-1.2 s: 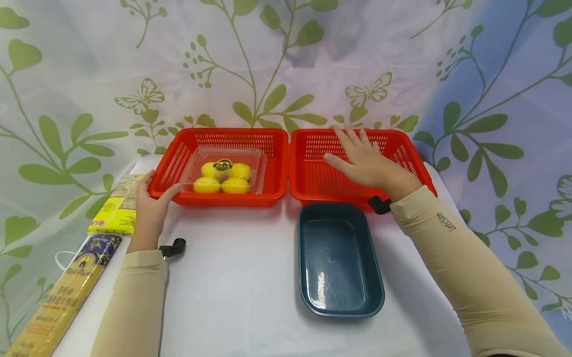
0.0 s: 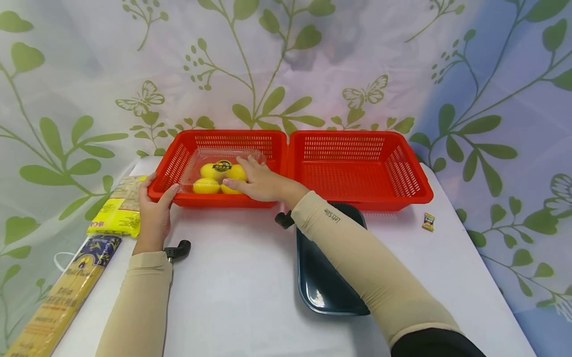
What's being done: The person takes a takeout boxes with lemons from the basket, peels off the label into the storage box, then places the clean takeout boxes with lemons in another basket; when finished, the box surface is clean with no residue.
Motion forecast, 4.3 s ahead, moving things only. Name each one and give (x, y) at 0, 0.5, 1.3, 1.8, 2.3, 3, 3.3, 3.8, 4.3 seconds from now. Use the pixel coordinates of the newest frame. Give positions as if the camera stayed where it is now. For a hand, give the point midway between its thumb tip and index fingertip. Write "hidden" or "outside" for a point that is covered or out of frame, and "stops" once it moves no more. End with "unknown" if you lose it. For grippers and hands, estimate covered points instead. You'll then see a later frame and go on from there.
clear plastic takeout box of lemons: (223, 173) (223, 173) (222, 172) (221, 172) (220, 170) (220, 166) (222, 162) (224, 162) (226, 159)
black and gold label sticker: (223, 166) (223, 166) (222, 165) (222, 164) (220, 162) (222, 158) (223, 154) (227, 153) (230, 147)
right hand: (236, 170) (245, 166) (248, 163) (249, 161) (249, 158) (253, 154) (255, 152) (260, 150) (266, 146)

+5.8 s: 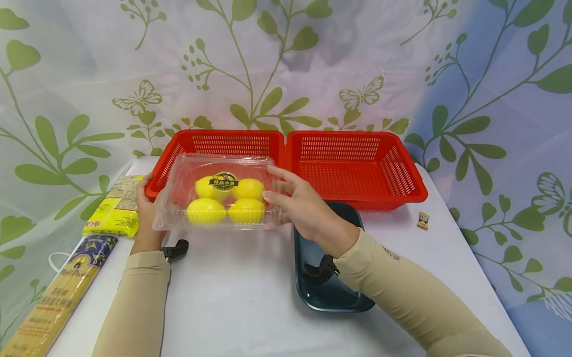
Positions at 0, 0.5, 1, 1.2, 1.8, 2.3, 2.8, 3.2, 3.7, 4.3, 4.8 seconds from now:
clear plastic takeout box of lemons: (220, 192) (219, 214) (221, 230) (224, 232) (228, 243) (229, 248) stops
black and gold label sticker: (223, 181) (223, 202) (226, 216) (229, 220) (230, 232) (231, 237) (230, 239) stops
left hand: (165, 177) (163, 176) (163, 176) (163, 176) (163, 176) (163, 176) (162, 176) (163, 177) (162, 176) (144, 196) (187, 225)
right hand: (268, 179) (269, 200) (271, 213) (272, 216) (272, 227) (271, 232) (268, 234) (266, 242) stops

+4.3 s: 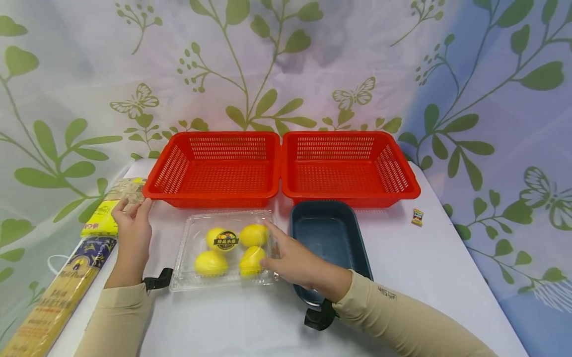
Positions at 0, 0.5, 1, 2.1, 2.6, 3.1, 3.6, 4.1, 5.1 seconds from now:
black and gold label sticker: (226, 241) (226, 241) (226, 241) (226, 241) (226, 241) (224, 239) (224, 239) (225, 239) (238, 248)
left hand: (142, 198) (185, 225) (196, 233) stops
right hand: (264, 240) (265, 240) (264, 240) (262, 211) (235, 228) (229, 235) (229, 234) (231, 231) (249, 242)

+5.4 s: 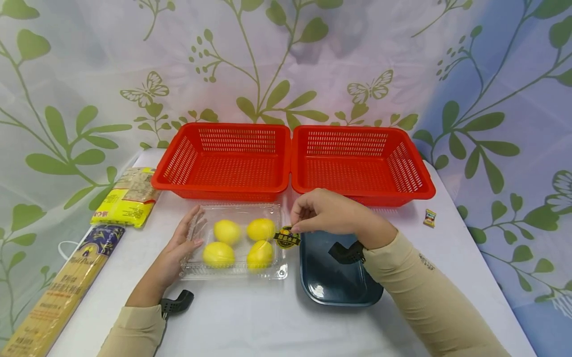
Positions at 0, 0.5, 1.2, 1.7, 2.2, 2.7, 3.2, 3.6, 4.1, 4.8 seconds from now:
black and gold label sticker: (287, 237) (329, 239) stops
right hand: (299, 231) (335, 232) (334, 233) (332, 231) (330, 229) (352, 207) (396, 194) (418, 193) (422, 192) (423, 194)

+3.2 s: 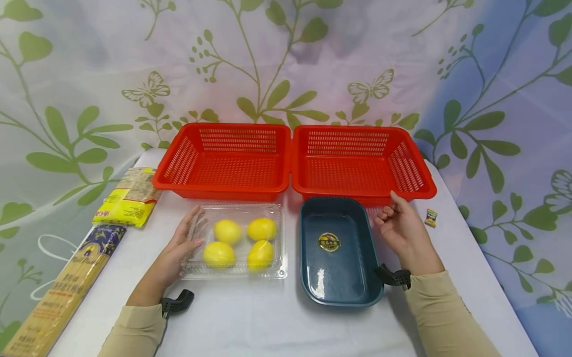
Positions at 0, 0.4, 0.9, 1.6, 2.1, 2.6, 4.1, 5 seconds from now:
clear plastic takeout box of lemons: (234, 241) (234, 241) (234, 241) (234, 241) (231, 239) (220, 237) (292, 137) (355, 149)
right hand: (397, 194) (419, 193) (423, 192) stops

